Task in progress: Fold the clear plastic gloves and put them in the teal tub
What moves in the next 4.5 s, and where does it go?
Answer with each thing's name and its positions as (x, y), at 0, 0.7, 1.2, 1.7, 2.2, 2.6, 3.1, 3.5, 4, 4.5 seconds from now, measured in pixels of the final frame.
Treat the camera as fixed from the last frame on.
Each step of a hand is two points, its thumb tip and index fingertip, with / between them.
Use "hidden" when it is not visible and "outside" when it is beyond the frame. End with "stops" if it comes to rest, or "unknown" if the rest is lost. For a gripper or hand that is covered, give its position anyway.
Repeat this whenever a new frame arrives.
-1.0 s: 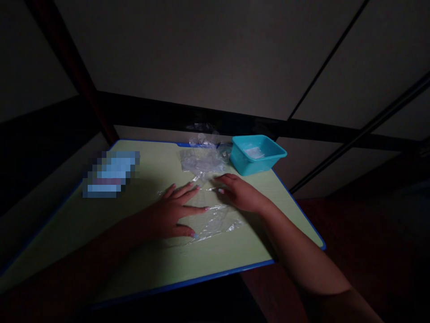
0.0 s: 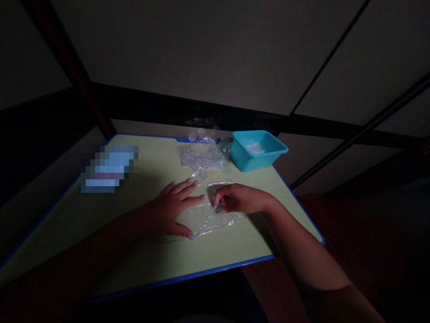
clear plastic glove: (205, 209) (204, 210) (205, 211) (197, 213) stops
left hand: (192, 237)/(203, 197) (193, 239)/(204, 198) (194, 240)/(205, 199) (188, 191)/(184, 184) (178, 191)/(175, 189) (180, 192)/(180, 186) (183, 190)/(183, 183) (188, 190)/(194, 189) (188, 179)/(193, 176) (163, 157)/(178, 167)
right hand: (222, 213)/(216, 208) (218, 204)/(215, 202) (223, 192)/(220, 191) (211, 199)/(206, 190) (211, 197)/(213, 197) (213, 187)/(208, 178) (215, 186)/(208, 178) (217, 184)/(209, 175) (215, 189)/(208, 170) (219, 189)/(201, 184)

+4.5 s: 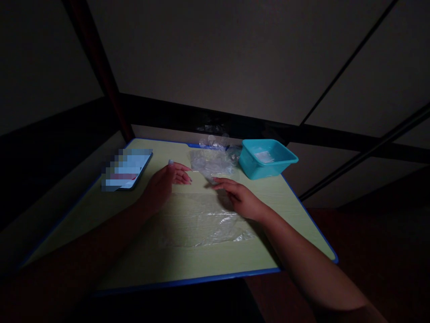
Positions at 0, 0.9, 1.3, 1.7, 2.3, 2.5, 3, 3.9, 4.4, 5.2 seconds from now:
clear plastic glove: (205, 218) (205, 216) (212, 217) stops
left hand: (178, 161)/(190, 171) (180, 169)/(202, 179) (202, 214)/(213, 196) (200, 230)/(210, 192) (202, 245)/(215, 201) stops
right hand: (227, 195)/(210, 189) (230, 188)/(220, 174) (233, 181)/(225, 168) (228, 190)/(223, 172) (228, 205)/(227, 176) (236, 210)/(234, 176) (242, 219)/(233, 180) (246, 213)/(234, 179) stops

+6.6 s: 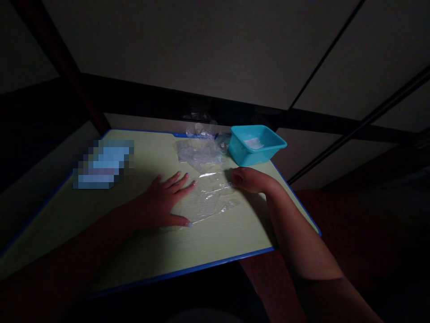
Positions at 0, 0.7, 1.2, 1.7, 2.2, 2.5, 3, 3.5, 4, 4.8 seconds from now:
right hand: (235, 185)/(235, 184) (231, 177)/(227, 177) (232, 191)/(223, 180) (235, 183)/(230, 174) (233, 177)/(232, 170) (233, 177)/(229, 169) (243, 169)/(236, 163) (240, 163)/(235, 164) (239, 164)/(233, 165) (234, 162)/(230, 159)

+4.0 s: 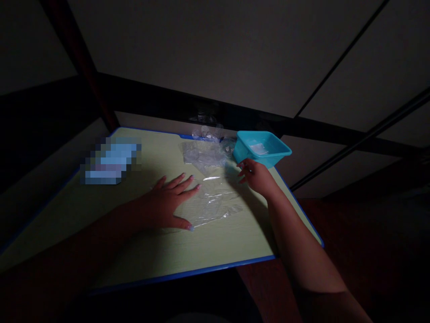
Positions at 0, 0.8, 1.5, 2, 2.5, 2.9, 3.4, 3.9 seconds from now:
clear plastic glove: (206, 198) (206, 199) (197, 200) (190, 203) stops
right hand: (243, 169)/(237, 169) (238, 167)/(235, 163) (231, 172)/(227, 171) (213, 203)/(204, 181) (210, 209)/(200, 183) (194, 251)/(175, 218) (212, 199)/(201, 184) (212, 196)/(209, 187)

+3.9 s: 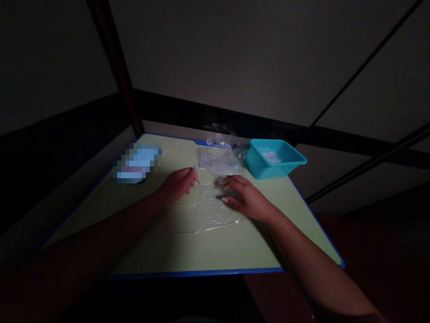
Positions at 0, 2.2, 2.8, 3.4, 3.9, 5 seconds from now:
left hand: (198, 169)/(197, 182) (209, 191)/(205, 204) (203, 201)/(189, 205) (200, 195)/(184, 199) (190, 178)/(181, 190) (183, 197)/(178, 196)

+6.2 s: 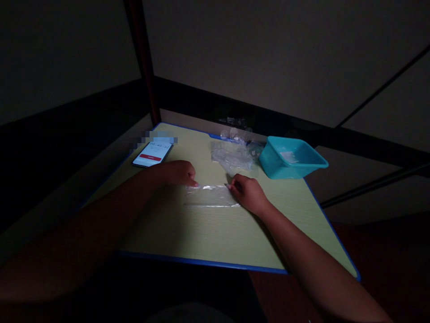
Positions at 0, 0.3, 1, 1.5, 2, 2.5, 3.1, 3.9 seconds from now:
left hand: (197, 187)/(187, 186) (194, 187)/(187, 187) (194, 187)/(186, 185) (195, 186)/(187, 186) (200, 182)/(191, 182) (212, 192)/(209, 195) (212, 209)/(199, 202) (209, 206)/(200, 196)
right hand: (230, 186)/(232, 189) (230, 187)/(232, 189) (230, 188)/(231, 186) (224, 206)/(217, 183) (217, 218)/(215, 188) (214, 226)/(216, 186) (215, 228)/(214, 187) (217, 235)/(206, 204)

